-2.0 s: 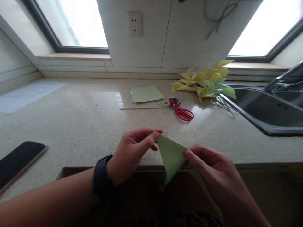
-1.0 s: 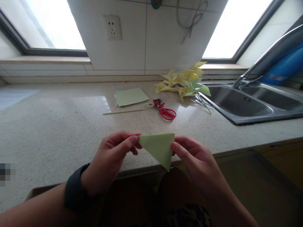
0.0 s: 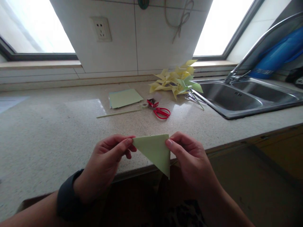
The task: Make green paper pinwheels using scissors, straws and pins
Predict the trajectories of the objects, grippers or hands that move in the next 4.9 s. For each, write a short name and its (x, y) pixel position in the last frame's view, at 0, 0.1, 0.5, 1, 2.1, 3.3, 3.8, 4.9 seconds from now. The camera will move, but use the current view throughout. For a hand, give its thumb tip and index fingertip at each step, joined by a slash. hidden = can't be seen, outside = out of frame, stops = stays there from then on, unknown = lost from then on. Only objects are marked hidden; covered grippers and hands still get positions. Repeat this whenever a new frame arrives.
folded green paper triangle: (157, 151) (156, 149) (159, 154) (160, 156) (156, 147) (150, 144) (148, 143) (151, 146)
left hand: (133, 140)/(134, 140) (133, 140)/(134, 140) (134, 143)/(135, 142) (134, 146)/(136, 145) (132, 139)/(133, 138) (131, 133)/(131, 135) (130, 133)/(130, 134) (134, 139)/(134, 144)
right hand: (166, 140)/(169, 152) (166, 140)/(168, 151) (170, 146)/(171, 154) (173, 145)/(170, 150) (164, 150)/(162, 163) (158, 158)/(156, 171) (157, 160)/(157, 171) (164, 161)/(167, 176)

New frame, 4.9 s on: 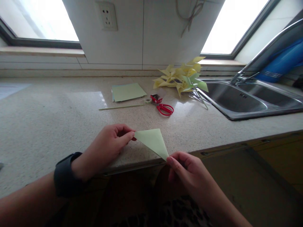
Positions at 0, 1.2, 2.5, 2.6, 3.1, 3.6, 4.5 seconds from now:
folded green paper triangle: (153, 141) (155, 145) (148, 144) (149, 144) (145, 140) (147, 137) (163, 135)
left hand: (137, 133)/(137, 138) (144, 154)/(153, 144) (142, 167)/(148, 144) (143, 168)/(147, 145) (148, 172)/(141, 140) (147, 158)/(145, 131) (146, 167)/(151, 148)
right hand: (166, 157)/(168, 171) (170, 151)/(176, 160) (149, 164)/(149, 138) (153, 164)/(152, 139) (167, 165)/(159, 146) (164, 168)/(153, 155) (162, 162)/(153, 146)

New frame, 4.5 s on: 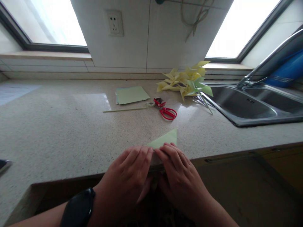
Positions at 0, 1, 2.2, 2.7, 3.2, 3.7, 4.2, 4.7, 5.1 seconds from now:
folded green paper triangle: (166, 141) (167, 144) (165, 141) (164, 141) (164, 142) (163, 142) (158, 140) (158, 149) (157, 151)
left hand: (148, 173)/(153, 153) (146, 168)/(151, 150) (151, 178)/(161, 156) (147, 170)/(161, 157) (146, 171)/(161, 158) (149, 174)/(161, 157) (151, 166)/(151, 142) (155, 176)/(157, 152) (153, 175)/(157, 154)
right hand: (164, 168)/(156, 151) (181, 176)/(172, 157) (174, 178)/(164, 159) (170, 173)/(162, 155) (179, 162)/(178, 149) (181, 163)/(183, 149) (171, 182)/(161, 164) (158, 172)/(154, 147) (143, 173)/(153, 138)

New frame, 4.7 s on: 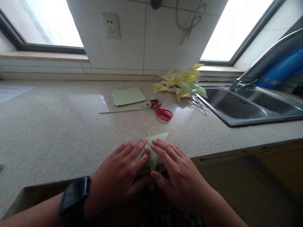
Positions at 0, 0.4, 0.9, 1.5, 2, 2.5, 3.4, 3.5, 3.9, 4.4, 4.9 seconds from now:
folded green paper triangle: (154, 149) (152, 152) (155, 147) (150, 157) (143, 139) (134, 142) (123, 121) (122, 121) (118, 120) stops
red-handled scissors: (161, 112) (161, 112) (161, 112) (161, 112) (161, 112) (161, 112) (169, 116) (167, 114) (153, 97) (157, 111) (156, 113)
left hand: (150, 176)/(152, 152) (149, 175)/(152, 155) (149, 177)/(151, 153) (144, 155)/(143, 140) (133, 144)/(143, 139) (132, 144)/(144, 136) (120, 120)/(126, 121) (120, 120)/(125, 120) (115, 116)/(121, 119) stops
right hand: (153, 171)/(149, 147) (139, 173)/(149, 138) (159, 153)/(169, 131) (158, 147)/(159, 144) (156, 139)/(156, 139) (149, 143)/(148, 137) (170, 120)/(174, 121) unknown

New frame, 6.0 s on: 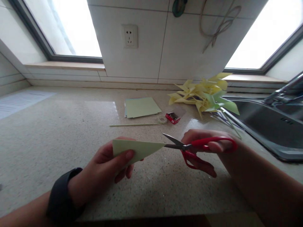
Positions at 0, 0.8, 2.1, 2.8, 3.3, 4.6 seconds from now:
folded green paper triangle: (135, 149) (143, 158) (142, 158) (142, 158) (142, 158) (145, 162)
red-handled scissors: (193, 148) (193, 154) (191, 154) (190, 154) (190, 155) (189, 159)
left hand: (131, 153)/(134, 150) (138, 160)/(142, 167) (137, 160)/(142, 170) (136, 159)/(140, 172) (135, 159)/(136, 176) (140, 165)/(153, 164)
right hand: (212, 146)/(185, 158) (216, 153)/(198, 178) (212, 154)/(201, 171) (212, 157)/(203, 168) (211, 157)/(205, 167) (212, 166)/(201, 170)

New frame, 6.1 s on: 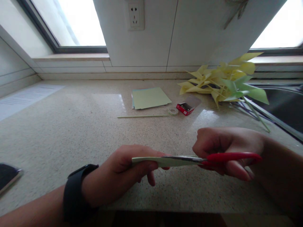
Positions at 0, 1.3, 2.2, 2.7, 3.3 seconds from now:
folded green paper triangle: (162, 162) (160, 164) (160, 159) (158, 146) (154, 140)
red-handled scissors: (208, 161) (207, 164) (202, 161) (202, 155) (193, 147)
left hand: (160, 163)/(173, 173) (160, 168)/(179, 163) (159, 164)/(176, 159) (151, 154)/(162, 140) (149, 149)/(161, 132)
right hand: (232, 181)/(222, 170) (231, 192)/(218, 174) (223, 191)/(214, 171) (225, 184)/(207, 163) (196, 170)/(192, 152)

